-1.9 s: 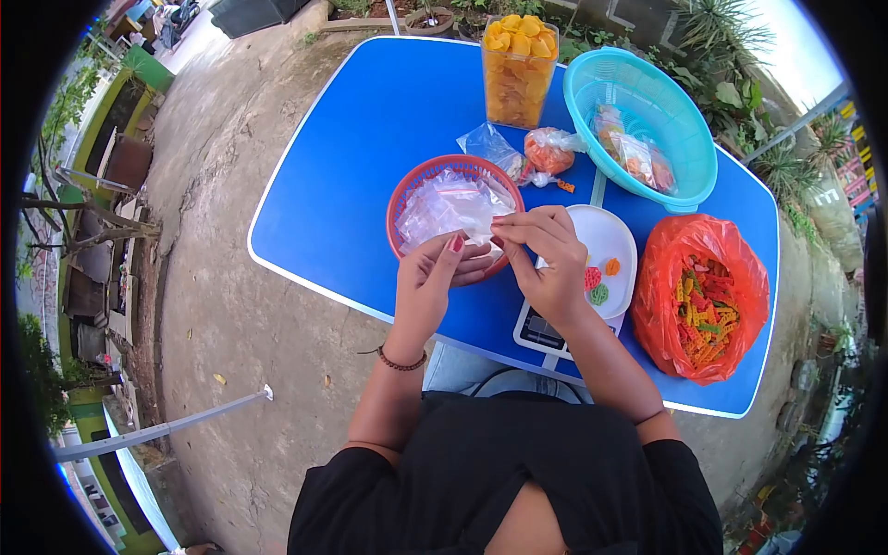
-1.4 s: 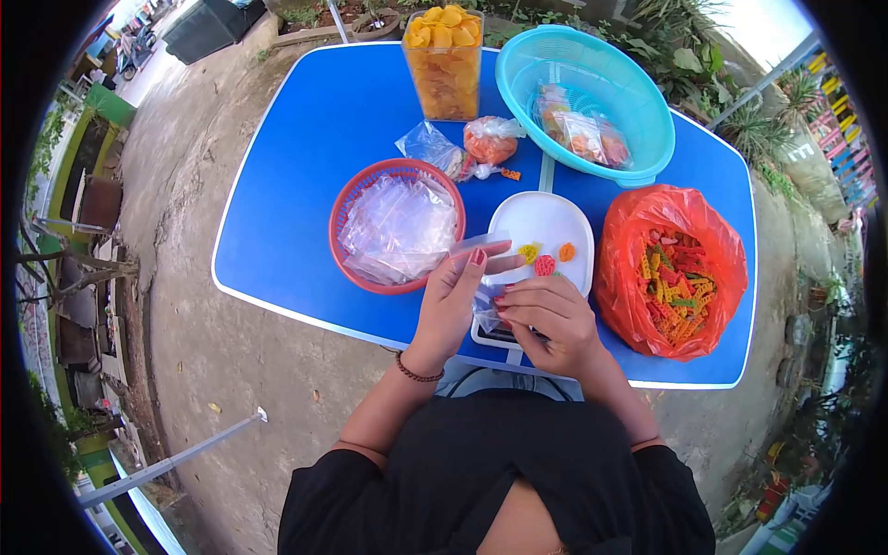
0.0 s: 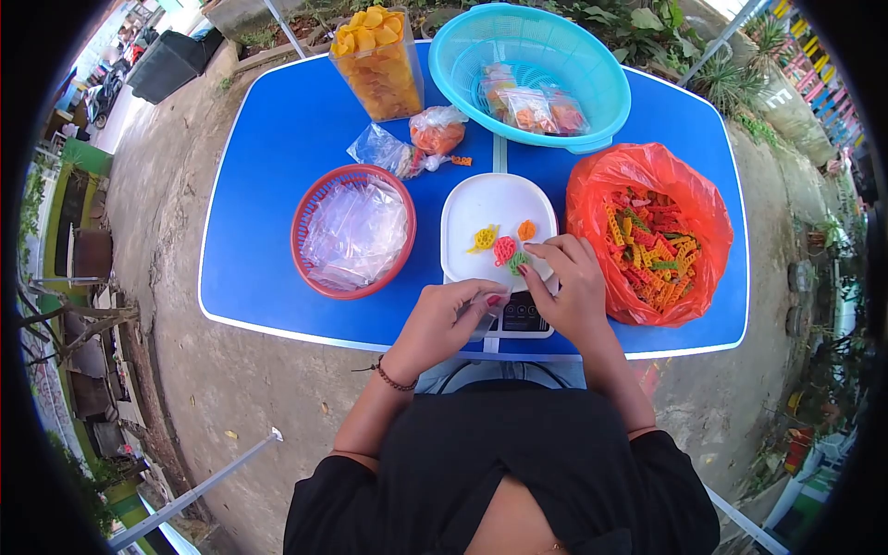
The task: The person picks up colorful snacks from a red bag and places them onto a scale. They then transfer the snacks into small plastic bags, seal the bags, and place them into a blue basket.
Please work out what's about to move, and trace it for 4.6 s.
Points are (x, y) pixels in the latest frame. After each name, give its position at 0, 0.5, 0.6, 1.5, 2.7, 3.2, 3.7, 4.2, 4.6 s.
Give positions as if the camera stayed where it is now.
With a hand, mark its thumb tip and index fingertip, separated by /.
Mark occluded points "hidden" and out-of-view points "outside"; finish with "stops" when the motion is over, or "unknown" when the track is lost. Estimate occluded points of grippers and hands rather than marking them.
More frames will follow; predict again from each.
small clear zip bag: (480, 314) (484, 312) (486, 313) (486, 300) (458, 283) (468, 293) (485, 304) (495, 310) (494, 307)
green lattice snack: (519, 261) (514, 289) (506, 298) hidden (461, 309) (463, 315) (467, 321) (471, 327) (474, 332)
red lattice snack: (504, 250) (504, 250) (504, 250) (517, 257) (449, 277) (461, 290) (474, 304) (487, 318) (490, 316)
yellow lattice snack: (484, 239) (484, 239) (484, 239) (484, 239) (488, 233) (510, 246) (506, 281) (507, 284) (500, 290)
left hand: (495, 304)/(502, 288) (509, 310)/(501, 290) (512, 314)/(504, 291) (486, 279)/(492, 269) (431, 248)/(458, 241) (475, 278)/(474, 256) (496, 305)/(495, 274) (493, 292)/(508, 290) (490, 284)/(506, 282)
right hand: (529, 269)/(530, 253) (519, 294)/(527, 284) (516, 300)/(519, 291) (532, 261)/(528, 253) (506, 271)/(485, 242) (514, 253)/(514, 249) (528, 273)/(522, 267) (520, 271)/(521, 260) (518, 281)/(520, 273)

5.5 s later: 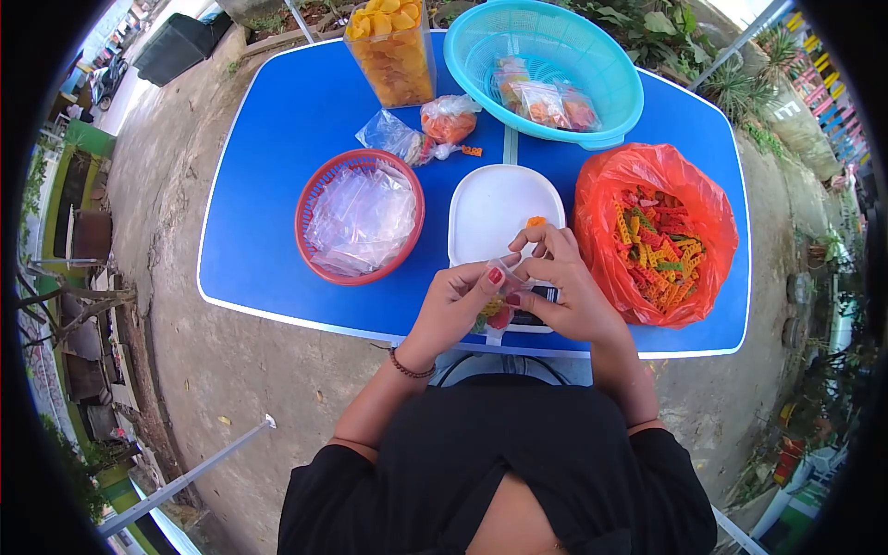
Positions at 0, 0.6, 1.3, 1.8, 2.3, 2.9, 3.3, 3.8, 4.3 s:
small clear zip bag: (498, 294) (495, 289) (496, 292) (504, 291) (508, 293) (515, 296) stops
small orange snack: (536, 222) (530, 237) hidden hidden (513, 302) hidden hidden hidden hidden
left hand: (500, 276)/(517, 279) (489, 263)/(507, 265) (501, 280)/(505, 271) (507, 290)/(516, 276) (503, 287)/(504, 260) (509, 291)/(506, 286) (517, 296)/(516, 291) (504, 299)/(505, 294) (519, 302)/(520, 298)
right hand: (517, 302)/(511, 289) (540, 242)/(534, 226) (518, 282)/(521, 272) (513, 294)/(511, 277) (535, 281)/(541, 276) (534, 297)/(539, 288) (534, 302)/(539, 294) (542, 297)/(549, 295) (543, 298)/(543, 295)

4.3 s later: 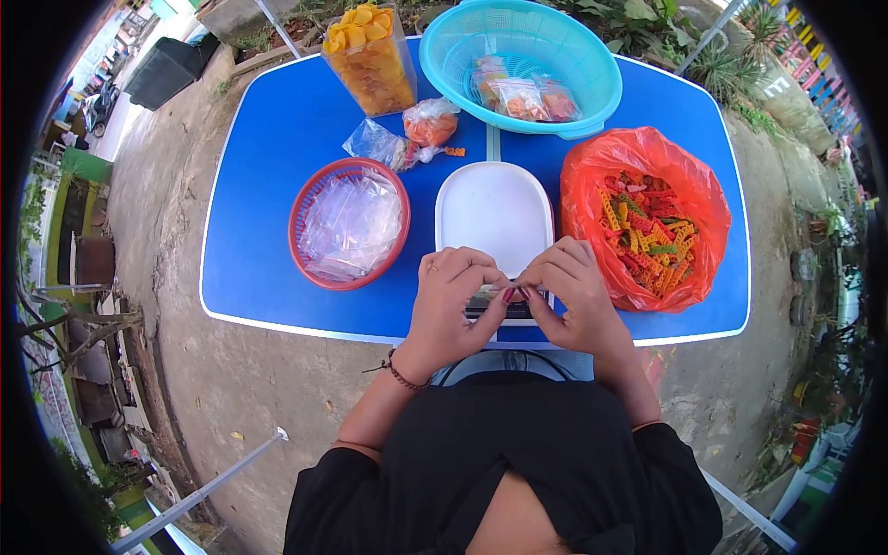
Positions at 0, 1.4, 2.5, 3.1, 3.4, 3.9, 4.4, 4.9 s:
small clear zip bag: (502, 293) (531, 194) (527, 98) stops
left hand: (505, 295)/(505, 290) (511, 240)/(507, 219) (611, 256)/(627, 242) (616, 282)/(614, 265) (620, 279)/(623, 239) (625, 263)/(621, 220) (625, 227)/(623, 196) (612, 227)/(615, 209)
right hand: (529, 289)/(528, 286) (543, 227)/(549, 222) (652, 227)/(650, 210) (668, 229)/(666, 211) (682, 222)/(685, 213) (655, 225)/(648, 209) (652, 225)/(649, 215) (642, 227)/(639, 208)

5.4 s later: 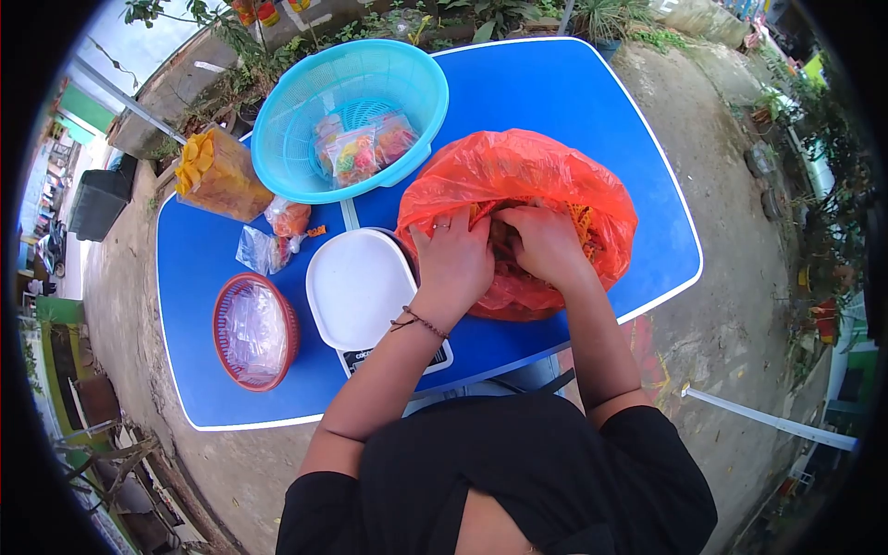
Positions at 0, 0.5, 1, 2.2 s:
left hand: (484, 249)/(478, 226) (484, 251)/(474, 234) (486, 258)/(471, 235) (469, 227)/(463, 239)

